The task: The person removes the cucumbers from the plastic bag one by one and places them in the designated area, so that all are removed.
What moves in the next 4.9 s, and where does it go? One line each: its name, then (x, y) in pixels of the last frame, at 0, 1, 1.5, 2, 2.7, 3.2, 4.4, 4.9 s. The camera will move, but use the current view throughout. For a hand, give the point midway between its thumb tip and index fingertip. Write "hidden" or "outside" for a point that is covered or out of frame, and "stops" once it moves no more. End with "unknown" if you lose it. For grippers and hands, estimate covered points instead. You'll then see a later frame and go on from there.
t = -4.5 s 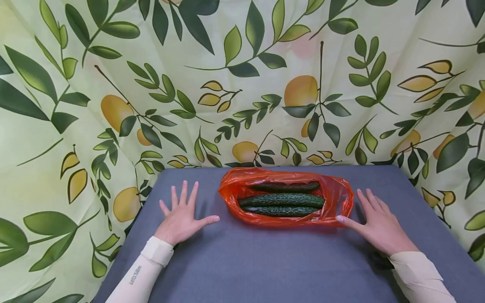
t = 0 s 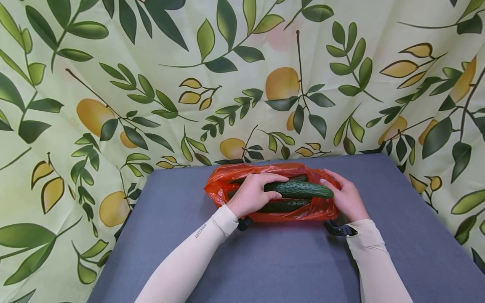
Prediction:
green cucumber: (286, 189) (308, 210) (278, 232) (251, 235) (248, 235) (248, 235) (254, 232) (254, 232)
left hand: (289, 188) (310, 210) (283, 233) (259, 236) (257, 237) (257, 236) (274, 213) (285, 200)

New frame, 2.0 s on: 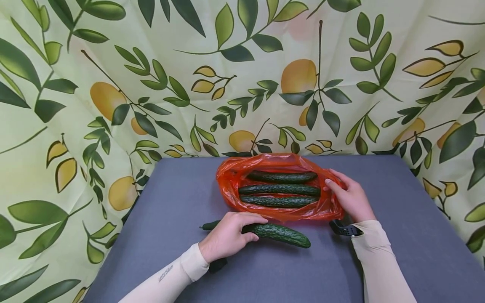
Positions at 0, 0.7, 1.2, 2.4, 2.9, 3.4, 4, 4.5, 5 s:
green cucumber: (278, 201) (278, 201) (278, 201) (278, 201) (278, 201) (278, 201) (286, 202) (285, 202) (279, 191)
left hand: (267, 231) (265, 232) (265, 231) (284, 208) (295, 196) (293, 200) (290, 206) (289, 205) (281, 194)

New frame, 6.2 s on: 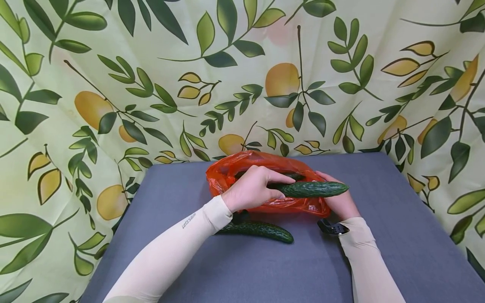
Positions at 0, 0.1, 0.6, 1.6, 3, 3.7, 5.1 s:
green cucumber: (292, 189) (297, 192) (319, 206) (260, 244) (244, 241) stops
left hand: (294, 190) (297, 192) (312, 204) (263, 245) (250, 242) (250, 245) (279, 182)

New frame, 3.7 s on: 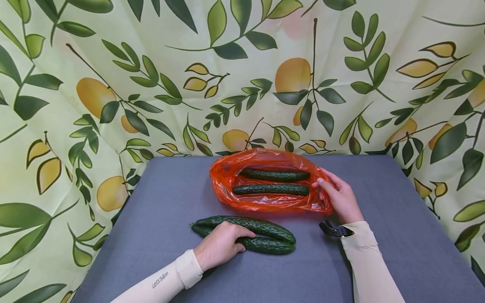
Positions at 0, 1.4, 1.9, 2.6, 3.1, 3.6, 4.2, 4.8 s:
green cucumber: (271, 189) (271, 189) (271, 189) (278, 189) (277, 189) (272, 181) (274, 178) (295, 178)
left hand: (253, 245) (285, 181) (285, 186) (283, 189) (283, 191) (275, 184) (278, 179) (300, 180)

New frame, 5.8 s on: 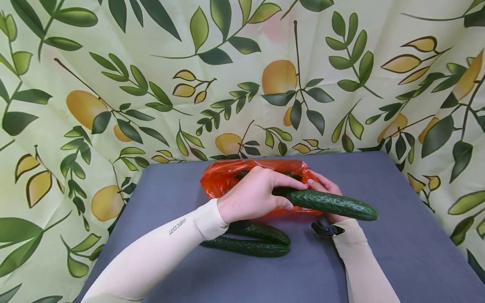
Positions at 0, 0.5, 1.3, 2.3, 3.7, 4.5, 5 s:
green cucumber: (307, 199) (267, 221) (243, 230) (240, 232) stops
left hand: (304, 199) (270, 222) (247, 232) (246, 234) (275, 176) (275, 177) (274, 179)

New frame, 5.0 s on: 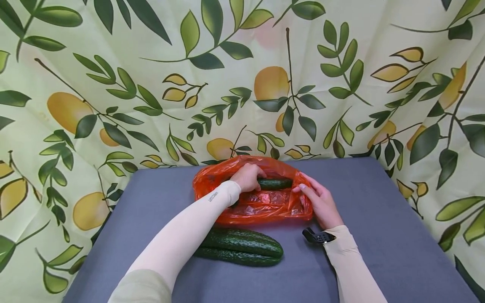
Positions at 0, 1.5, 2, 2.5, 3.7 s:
green cucumber: (263, 183) (266, 185) (283, 192) (287, 213) (231, 272)
left hand: (267, 185) (268, 188) (286, 195) (286, 214) (231, 273)

